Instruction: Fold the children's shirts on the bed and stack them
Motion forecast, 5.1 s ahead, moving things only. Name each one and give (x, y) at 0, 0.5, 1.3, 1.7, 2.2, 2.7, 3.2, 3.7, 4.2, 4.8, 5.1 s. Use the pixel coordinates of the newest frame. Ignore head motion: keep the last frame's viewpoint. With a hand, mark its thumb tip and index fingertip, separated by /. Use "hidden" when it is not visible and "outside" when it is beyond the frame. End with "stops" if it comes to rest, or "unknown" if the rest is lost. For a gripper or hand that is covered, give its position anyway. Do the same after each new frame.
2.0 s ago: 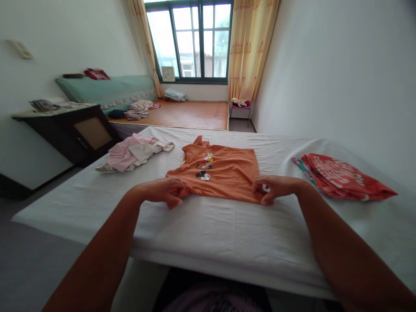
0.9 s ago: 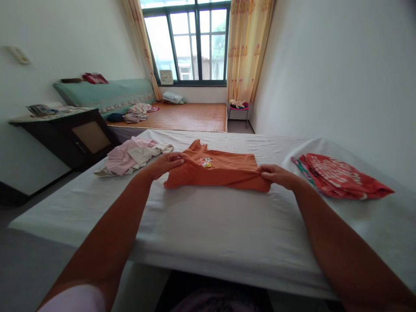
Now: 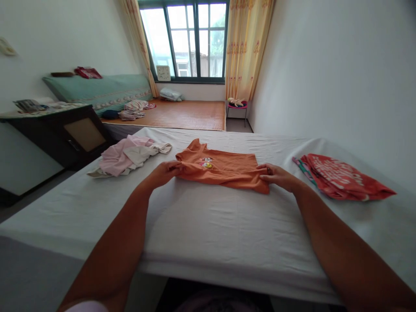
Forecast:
orange cartoon T-shirt: (221, 169) (220, 172) (221, 173) (220, 173) (219, 173) (219, 173) (217, 173) (214, 174) stops
left hand: (185, 171)/(185, 171) (184, 174)/(183, 162) (182, 176)/(190, 164) (180, 175)/(186, 165) (202, 181)/(205, 171) (183, 171)/(182, 165) (181, 170)/(177, 168) (176, 170)/(175, 166) (198, 177)/(198, 167) (185, 171)/(184, 164) (185, 172)/(184, 165)
right hand: (260, 177)/(256, 169) (262, 184)/(256, 177) (262, 185)/(256, 179) (262, 184)/(257, 178) (234, 192)/(227, 179) (251, 176)/(248, 168) (254, 175)/(249, 170) (252, 175)/(246, 171) (236, 190)/(229, 179) (230, 181)/(227, 173) (216, 174)/(214, 166)

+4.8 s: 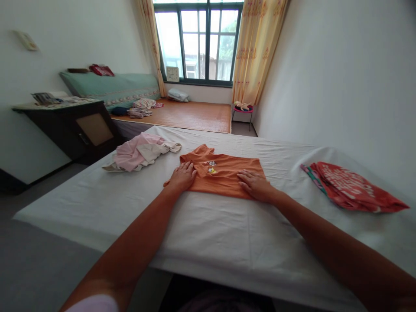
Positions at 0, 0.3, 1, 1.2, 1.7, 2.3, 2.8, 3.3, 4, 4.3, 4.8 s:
left hand: (196, 171)/(194, 164) (195, 171)/(193, 164) (198, 170)/(198, 164) (199, 171)/(199, 165) (202, 173)/(201, 166) (201, 173)/(201, 165) (201, 172)/(202, 165) (187, 160)/(189, 156) (189, 163)/(188, 149) (189, 180)/(193, 179) (188, 163)/(189, 161)
right hand: (240, 183)/(236, 175) (226, 175)/(223, 168) (241, 170)/(238, 162) (226, 174)/(222, 166) (244, 161)/(244, 157) (217, 157)/(218, 157) (214, 155)/(217, 159) (208, 172)/(200, 170) (255, 165)/(247, 161) (269, 175)/(262, 176) (259, 172)/(253, 172)

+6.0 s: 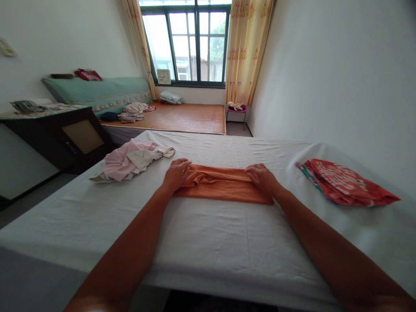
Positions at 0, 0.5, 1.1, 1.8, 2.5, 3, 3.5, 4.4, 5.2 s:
orange cartoon T-shirt: (220, 183) (220, 183) (220, 183) (220, 183) (220, 183) (221, 184) (221, 184) (210, 183) (195, 179)
left hand: (188, 169)/(191, 164) (199, 181)/(200, 170) (201, 183)/(202, 172) (201, 184)/(204, 175) unknown
right hand: (249, 175)/(245, 175) (250, 175)/(254, 181) (243, 178)/(242, 170) (214, 180)/(213, 172) (251, 176)/(250, 170) (256, 179)/(262, 180) (254, 177)/(257, 179) (231, 169)/(230, 167) (197, 163)/(197, 161)

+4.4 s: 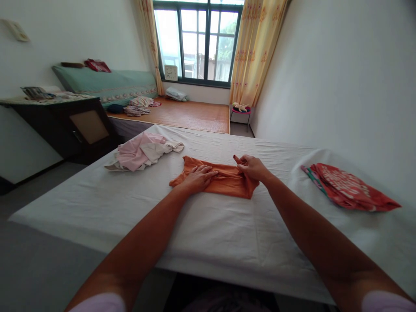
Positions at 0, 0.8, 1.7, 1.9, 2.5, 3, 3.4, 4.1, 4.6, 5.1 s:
orange cartoon T-shirt: (220, 179) (206, 173) (205, 175) (206, 175) (205, 175) (217, 175) (218, 170) (358, 137) (360, 180) (360, 180)
left hand: (212, 179)/(218, 173) (197, 161)/(193, 151) (196, 169)/(196, 163) (196, 169)/(196, 163) (196, 169)/(196, 164) (204, 174)/(206, 168) (202, 170)/(204, 165) (201, 172)/(202, 167) (201, 172)/(202, 167) (193, 169)/(196, 164)
right hand: (240, 167)/(239, 165) (210, 158)/(209, 156) (216, 173)/(217, 164) (216, 170)/(221, 160) (216, 170)/(221, 163) (230, 168)/(231, 170) (230, 165)/(229, 163) (360, 148)/(358, 144) (358, 191)/(365, 186) (242, 188)/(236, 182)

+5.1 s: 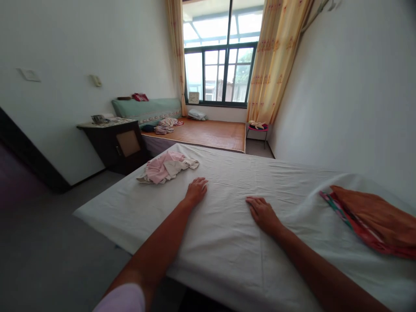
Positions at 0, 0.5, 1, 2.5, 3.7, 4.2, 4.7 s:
pink shirt with red collar: (159, 167) (164, 163) (227, 159) (249, 187) (248, 184) (256, 192) (253, 139)
left hand: (206, 186)/(208, 181) (159, 167)/(158, 167) (249, 132)/(246, 129) (215, 173)/(214, 173) (226, 172)/(225, 172) (216, 142)/(211, 143) unknown
right hand: (251, 208)/(245, 201) (254, 207)/(247, 203) (259, 204)/(255, 194) (303, 183)/(300, 174) (315, 189)/(312, 184) (304, 163)/(302, 166) (325, 151)/(323, 146)

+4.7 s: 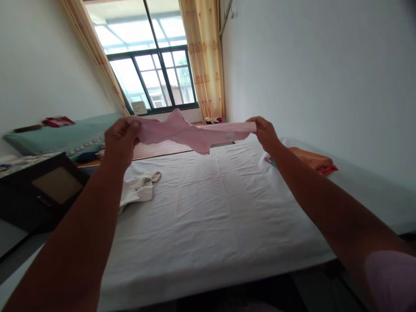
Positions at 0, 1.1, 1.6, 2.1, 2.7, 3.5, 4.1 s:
pink shirt with red collar: (195, 134) (210, 178) (210, 179) (199, 181) (200, 180) (200, 180) (190, 180)
right hand: (248, 128)/(247, 124) (244, 179)/(247, 182) (247, 179)/(247, 180) (207, 180)/(209, 174) (195, 190)/(191, 185) (218, 164)/(219, 159) (196, 166)/(192, 165)

